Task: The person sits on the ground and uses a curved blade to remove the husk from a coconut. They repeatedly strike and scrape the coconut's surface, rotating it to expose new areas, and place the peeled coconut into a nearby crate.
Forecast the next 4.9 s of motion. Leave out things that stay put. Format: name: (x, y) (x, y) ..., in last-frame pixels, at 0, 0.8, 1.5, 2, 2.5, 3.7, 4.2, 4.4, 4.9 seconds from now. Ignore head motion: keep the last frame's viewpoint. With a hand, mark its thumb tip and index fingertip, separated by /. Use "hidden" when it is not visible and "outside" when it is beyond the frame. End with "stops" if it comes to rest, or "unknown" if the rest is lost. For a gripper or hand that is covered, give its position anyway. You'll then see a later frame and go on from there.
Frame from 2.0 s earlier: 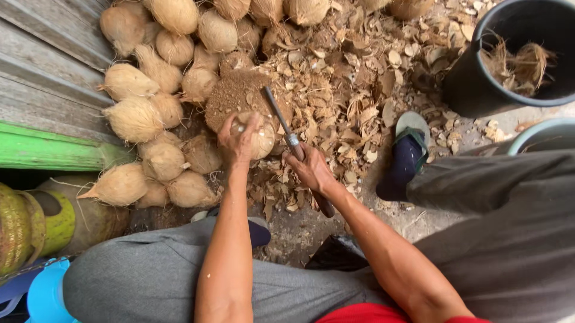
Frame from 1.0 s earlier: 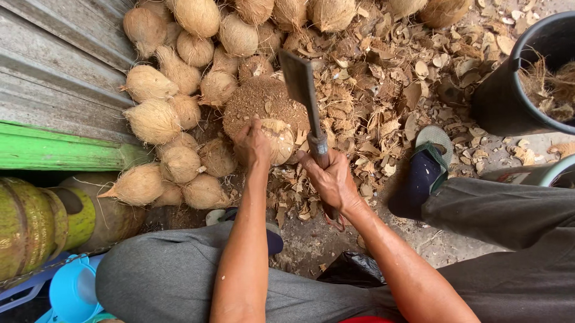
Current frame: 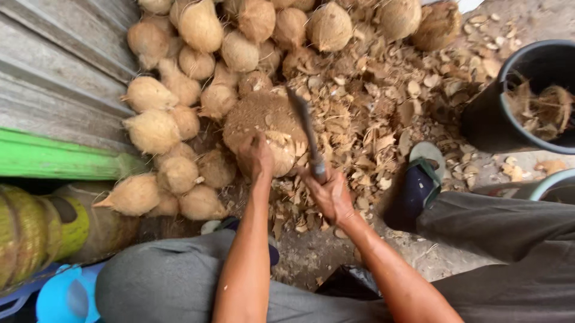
cleaver blade with wooden handle: (315, 161) (326, 161) (315, 175) (325, 162) (320, 165) (304, 177) (303, 187) (310, 181) (300, 179)
smooth peeled coconut: (273, 153) (272, 167) (275, 160) (277, 156) (274, 161) (264, 160) (262, 170) stops
left hand: (260, 136)/(265, 137) (260, 137)/(265, 146) (267, 133)/(269, 142) (266, 139)/(268, 146) (262, 146)/(267, 149) (257, 138)/(257, 143) (254, 142)/(256, 149) (260, 146)/(236, 145) (251, 148)/(248, 150)
right hand: (308, 182)/(304, 185) (312, 170)/(317, 177) (303, 185)/(309, 195) (310, 177)/(317, 188) (309, 183)/(314, 197) (297, 190)/(311, 200) (301, 199)/(307, 206) (301, 192)/(308, 189) (294, 193)/(305, 200)

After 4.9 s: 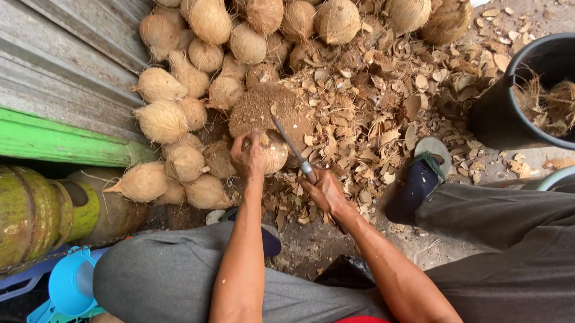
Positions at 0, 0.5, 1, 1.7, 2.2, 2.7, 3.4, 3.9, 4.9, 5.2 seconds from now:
cleaver blade with wooden handle: (305, 166) (302, 167) (315, 158) (308, 159) (315, 161) (313, 164) (305, 166) (315, 157) (311, 164) (317, 161)
left hand: (256, 133)/(254, 135) (261, 131)/(256, 134) (269, 132)/(263, 131) (245, 129)/(251, 139) (261, 126)/(257, 131) (258, 130)/(256, 132) (261, 133)/(256, 133) (256, 131)/(252, 135) (257, 130)/(257, 134) (269, 126)/(258, 124)
right hand: (298, 180)/(309, 187) (297, 176)/(308, 185) (308, 173)/(317, 186) (302, 175)/(310, 184) (305, 172)/(314, 182) (310, 181)/(314, 189) (299, 178)/(308, 188) (307, 171)/(313, 179) (306, 181)/(310, 187) (316, 177)/(310, 171)

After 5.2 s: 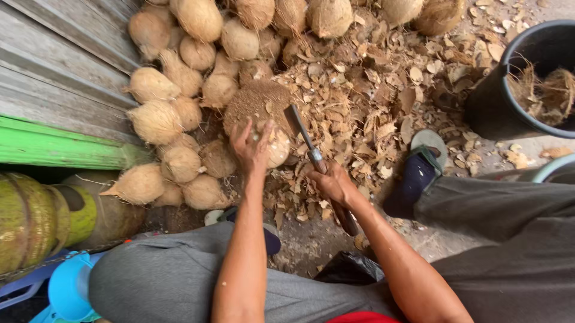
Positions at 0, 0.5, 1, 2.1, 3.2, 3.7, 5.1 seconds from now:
smooth peeled coconut: (269, 146) (270, 139) (268, 134) (262, 146) (267, 150) (268, 141) (261, 139)
left hand: (266, 120)/(255, 119) (253, 115)/(263, 130) (257, 113)/(261, 118) (255, 122)/(250, 123) (250, 120)/(256, 125) (255, 122)/(254, 125) (245, 122)/(243, 128)
right hand: (315, 171)/(309, 165) (310, 165)/(312, 170) (295, 162)/(309, 169) (300, 168)/(313, 176) (301, 167)/(309, 176) (302, 167)/(307, 176) (305, 178)/(314, 178)

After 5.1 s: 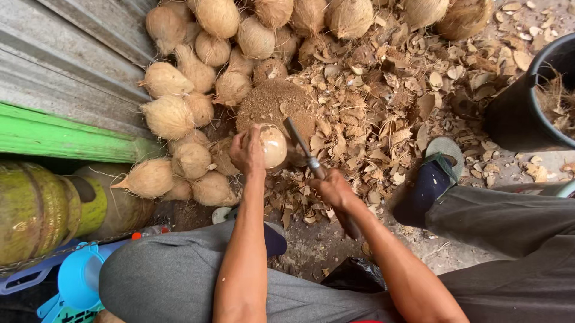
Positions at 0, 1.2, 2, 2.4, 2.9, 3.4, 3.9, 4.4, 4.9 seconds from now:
smooth peeled coconut: (267, 146) (265, 153) (283, 151) (274, 147) (269, 151) (261, 155) (264, 149) stops
left hand: (252, 129)/(250, 135) (251, 127)/(257, 136) (283, 126)/(273, 129) (269, 123)/(271, 129) (256, 127)/(260, 136) (256, 138)/(242, 144) (281, 150)/(250, 131) (262, 132)/(248, 125) (275, 133)/(257, 123)
right hand: (310, 186)/(318, 187) (299, 176)/(298, 176) (309, 180)/(315, 188) (306, 177)/(314, 186) (313, 179)/(315, 185) (310, 190)/(317, 191) (311, 178)/(315, 183) (312, 175)/(314, 178) (309, 173)/(312, 179)

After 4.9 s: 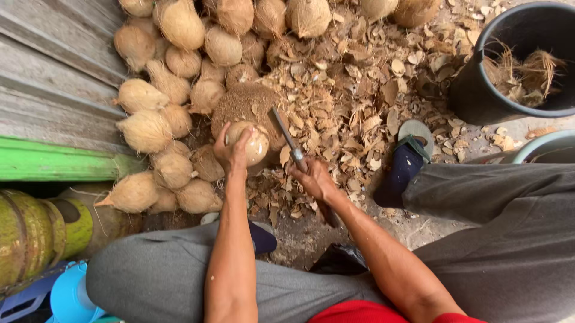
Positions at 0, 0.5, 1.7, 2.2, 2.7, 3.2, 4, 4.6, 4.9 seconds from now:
cleaver blade with wooden handle: (296, 154) (289, 159) (294, 145) (293, 151) (294, 156) (290, 158) (284, 150) (291, 153) (311, 140)
smooth peeled coconut: (247, 144) (249, 143) (252, 135) (251, 139) (259, 142) (253, 140) (249, 140) (249, 140) (244, 149)
left hand: (252, 129)/(234, 121) (232, 123)/(239, 123) (247, 128)/(240, 125) (239, 124)/(242, 125) (250, 122)/(248, 121) (252, 127)/(238, 122) (248, 128)/(240, 122) (251, 128)/(237, 118) (235, 133)/(228, 132)
right hand: (289, 163)/(293, 169) (288, 170)/(293, 177) (292, 167)/(298, 176) (290, 163)/(293, 171) (294, 169)/(295, 172) (279, 171)/(294, 175) (284, 170)/(294, 175) (289, 170)/(292, 176) (305, 157)/(310, 165)

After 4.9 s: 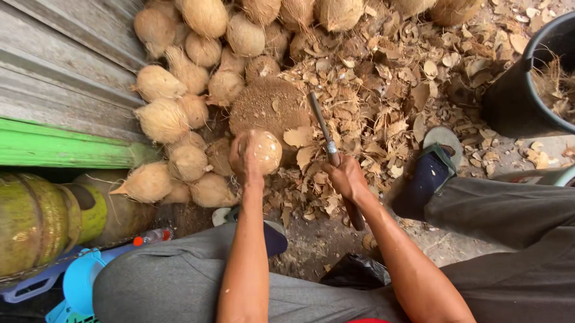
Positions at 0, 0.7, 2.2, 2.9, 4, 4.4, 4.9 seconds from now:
cleaver blade with wooden handle: (331, 148) (308, 163) (322, 162) (319, 169) (317, 210) (338, 220) (342, 213)
smooth peeled coconut: (260, 153) (262, 145) outside hidden hidden hidden hidden
hairy brown coconut: (261, 8) (261, 8) (261, 8) (261, 8) (261, 8) outside outside
left hand: (252, 136)/(244, 133) (245, 133)/(252, 135) outside outside (229, 51)/(208, 27) (276, 21)/outside (280, 23)/outside
right hand: (323, 165)/(327, 174) (314, 176)/(315, 184) (313, 177)/(321, 187) (310, 188)/(320, 186) (299, 220)/(305, 232) (320, 230)/(324, 239) (328, 221)/(331, 226)

